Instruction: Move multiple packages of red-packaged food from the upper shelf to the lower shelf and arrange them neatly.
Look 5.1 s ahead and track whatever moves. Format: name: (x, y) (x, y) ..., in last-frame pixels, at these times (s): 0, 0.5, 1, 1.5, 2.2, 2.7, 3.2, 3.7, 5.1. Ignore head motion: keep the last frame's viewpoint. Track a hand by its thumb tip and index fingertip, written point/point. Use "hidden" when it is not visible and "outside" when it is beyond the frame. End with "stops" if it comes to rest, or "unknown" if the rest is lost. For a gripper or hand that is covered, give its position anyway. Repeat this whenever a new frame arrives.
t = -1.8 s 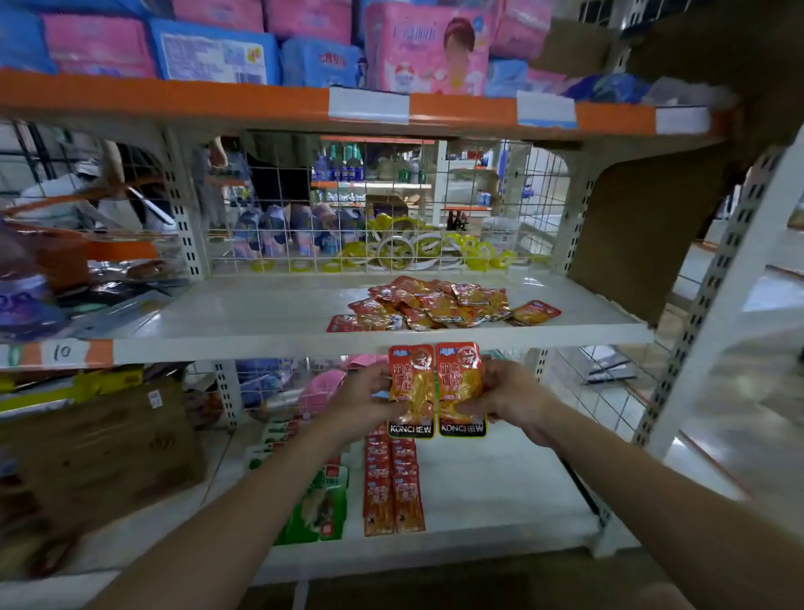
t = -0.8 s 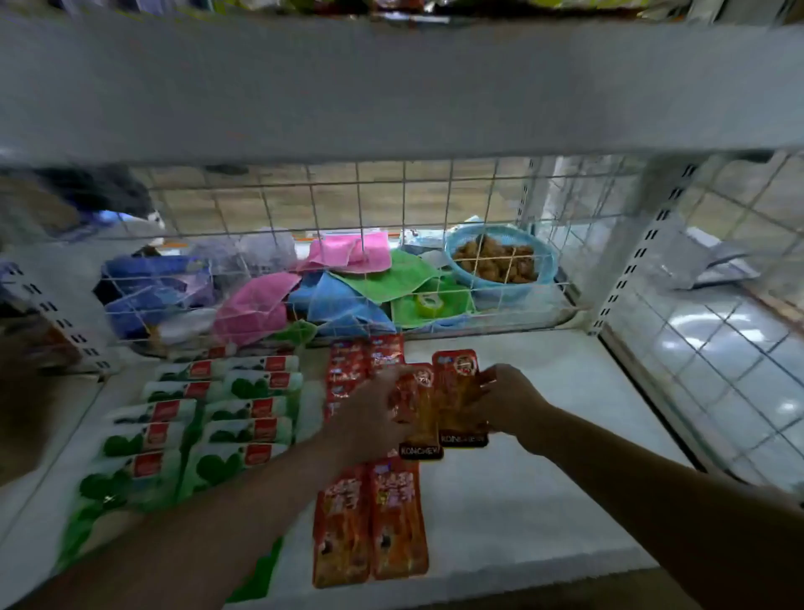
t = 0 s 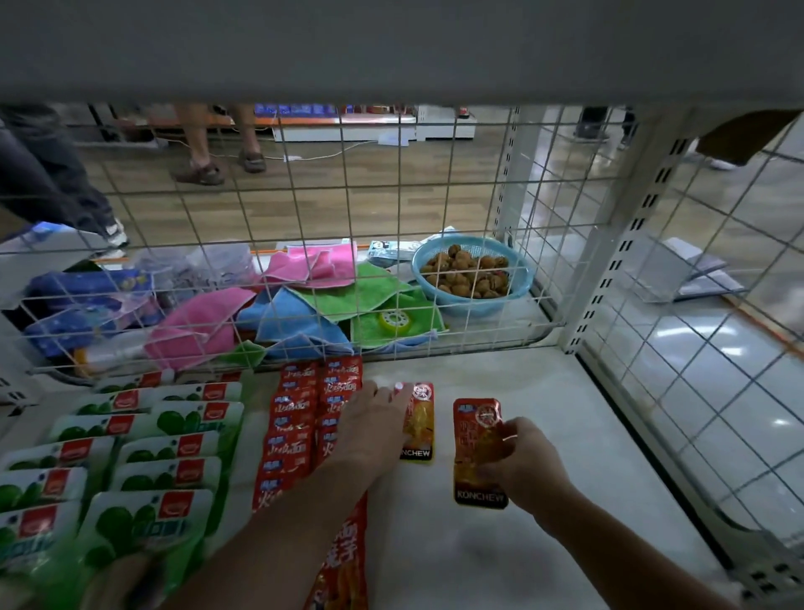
red KONCHEW snack packet: (418, 421) (413, 389) (413, 381) (406, 373) (395, 361) stops
red KONCHEW snack packet: (479, 453) (473, 448) (479, 444) (413, 399) (412, 403) (413, 401) (400, 403) stops
left hand: (413, 427)/(410, 374) (401, 415)/(424, 382) (402, 404)/(419, 368) (364, 433)/(382, 395) (362, 433)/(381, 394) (365, 430)/(382, 389) (364, 396)/(359, 349) (301, 475)/(297, 343) outside
right hand: (477, 471)/(495, 433) (478, 465)/(490, 431) (481, 463)/(496, 427) (414, 413)/(431, 386) (419, 408)/(430, 392) (418, 399)/(433, 383) (391, 412)/(421, 365) (318, 491)/(378, 348) outside

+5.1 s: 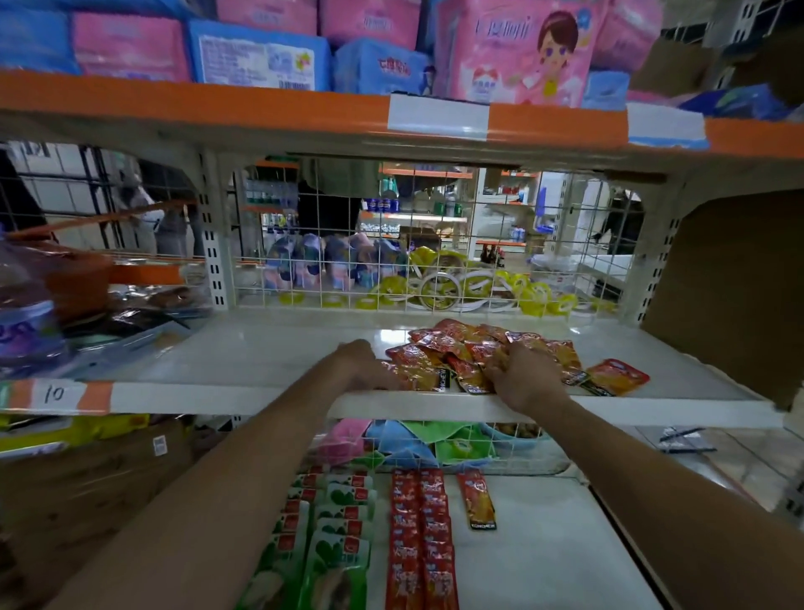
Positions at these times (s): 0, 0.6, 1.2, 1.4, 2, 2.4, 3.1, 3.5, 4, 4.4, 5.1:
red KONCHEW snack packet: hidden (396, 355) (394, 350) (386, 342) (441, 377) (482, 476) (486, 542) (476, 520) (486, 513) (482, 518) (477, 496)
red KONCHEW snack packet: (492, 357) (486, 350) (483, 351) (490, 344) (510, 386) (571, 496) (533, 533) (510, 510) (515, 527) (518, 526) (484, 528)
left hand: (407, 384)/(371, 364) (391, 373)/(373, 326) (386, 354)/(382, 340) (377, 337)/(380, 326) (442, 407)/(434, 354) (479, 519)/(472, 446) (500, 567)/(476, 509) (483, 535)/(473, 490) (486, 530)/(484, 488) (484, 531)/(479, 496) (462, 515)/(462, 488)
right hand: (491, 363)/(507, 366) (476, 387)/(497, 366) (482, 381)/(484, 366) (485, 373)/(486, 355) (497, 421)/(510, 399) (565, 528)/(565, 482) (535, 555)/(538, 529) (506, 524)/(515, 508) (512, 538)/(522, 524) (515, 538)/(523, 522) (482, 537)/(492, 522)

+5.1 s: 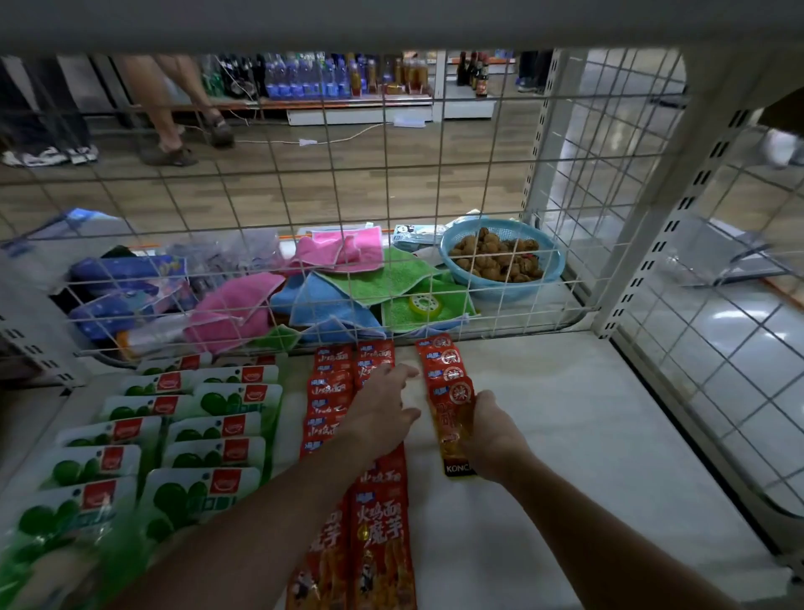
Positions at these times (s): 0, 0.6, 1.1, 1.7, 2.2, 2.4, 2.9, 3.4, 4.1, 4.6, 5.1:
red KONCHEW snack packet: outside outside outside outside outside outside outside (149, 7) outside hidden hidden
left hand: (419, 409)/(419, 368) (413, 408)/(410, 370) (428, 390)/(406, 344) (409, 443)/(387, 321) unknown
right hand: (452, 436)/(468, 411) (451, 431)/(474, 403) (437, 400)/(466, 353) (480, 520)/(495, 328) unknown

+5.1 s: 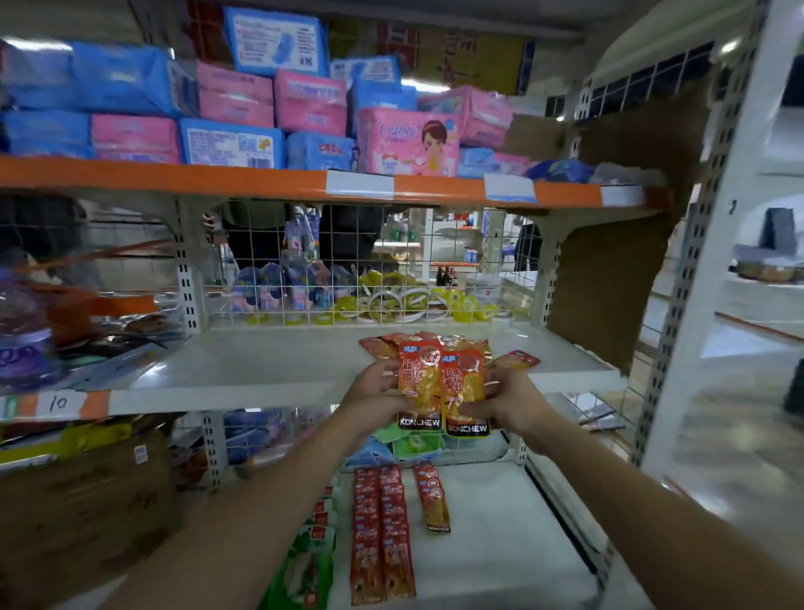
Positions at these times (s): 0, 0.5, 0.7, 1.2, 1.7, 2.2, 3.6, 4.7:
red KONCHEW snack packet: (420, 385) (425, 470) (425, 482) (420, 493) (436, 515) (440, 519) (434, 499) hidden
red KONCHEW snack packet: (464, 391) (466, 463) (461, 475) (449, 470) (463, 499) (469, 508) (440, 525) (440, 532)
left hand: (419, 407)/(409, 371) (419, 485)/(412, 453) (422, 496)/(412, 463) (419, 500)/(416, 461) (433, 522)/(431, 487) (438, 525)/(431, 490) (422, 508)/(419, 481) (411, 450)/(401, 424)
right hand: (460, 417)/(470, 397) (474, 493)/(475, 468) (462, 503)/(464, 482) (455, 488)/(456, 477) (466, 519)/(469, 506) (470, 526)/(474, 512) (433, 534)/(449, 520) (425, 448)/(434, 426)

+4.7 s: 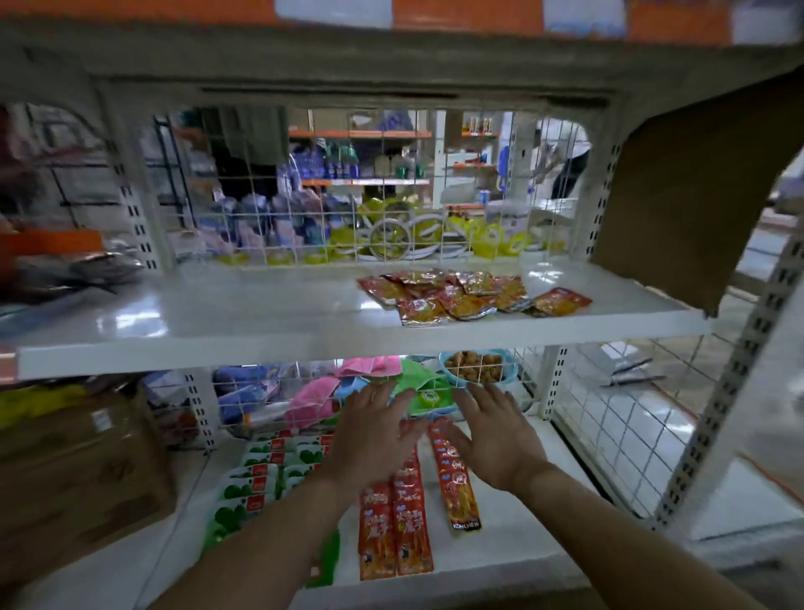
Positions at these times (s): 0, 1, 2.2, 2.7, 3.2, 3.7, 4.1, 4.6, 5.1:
red KONCHEW snack packet: (422, 309) (421, 310) (404, 273) (412, 291) (428, 363) (432, 450) (429, 446) (451, 479) (461, 506)
red KONCHEW snack packet: (466, 303) (462, 302) (463, 273) (475, 295) (490, 369) (479, 451) (465, 439) (481, 466) (486, 486)
left hand: (426, 416)/(413, 383) (422, 311)/(393, 321) (400, 289)/(402, 264) (410, 314)/(406, 273) (421, 392)/(421, 348) (423, 481)/(411, 416) (431, 465)/(420, 407) (446, 490)/(442, 451) (459, 516)/(454, 473)
right hand: (444, 416)/(454, 384) (456, 307)/(467, 287) (453, 282)/(460, 272) (471, 322)/(473, 291) (490, 404)/(488, 363) (480, 478)/(471, 445) (470, 459)/(462, 440) (485, 485)/(484, 469) (484, 502)/(487, 485)

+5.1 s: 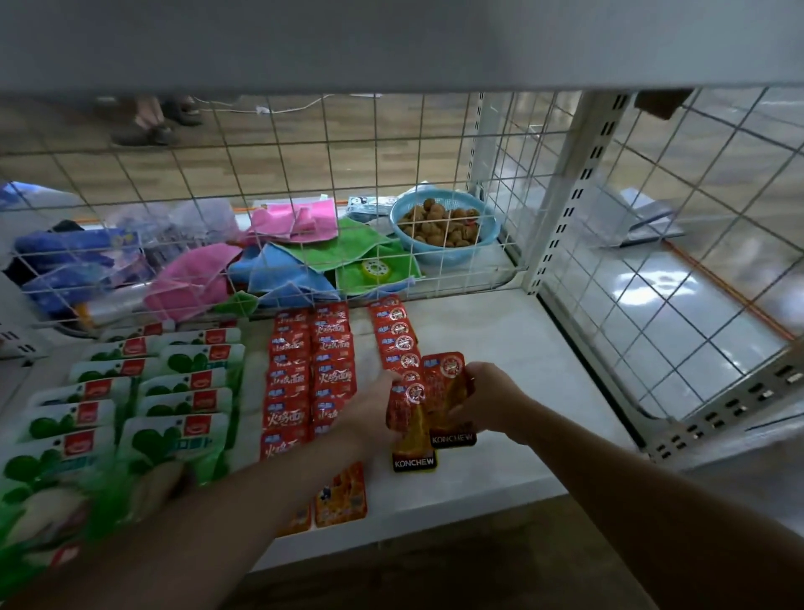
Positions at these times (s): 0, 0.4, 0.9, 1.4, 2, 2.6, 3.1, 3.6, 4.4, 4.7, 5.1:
red KONCHEW snack packet: (410, 424) (405, 425) (407, 395) (407, 395) hidden hidden hidden hidden hidden hidden hidden
red KONCHEW snack packet: (448, 400) (436, 431) (426, 452) (426, 452) (420, 428) (420, 428) (420, 428) (420, 428) (420, 428) (420, 428) hidden
left hand: (407, 436)/(403, 376) (411, 437)/(399, 374) (382, 422)/(386, 363) (388, 410)/(391, 361) (362, 359)/(357, 317) (221, 334)/(225, 178) unknown
right hand: (444, 418)/(449, 393) (433, 446)/(439, 414) (427, 457)/(441, 426) (421, 447)/(441, 422) (365, 376)/(381, 311) unknown

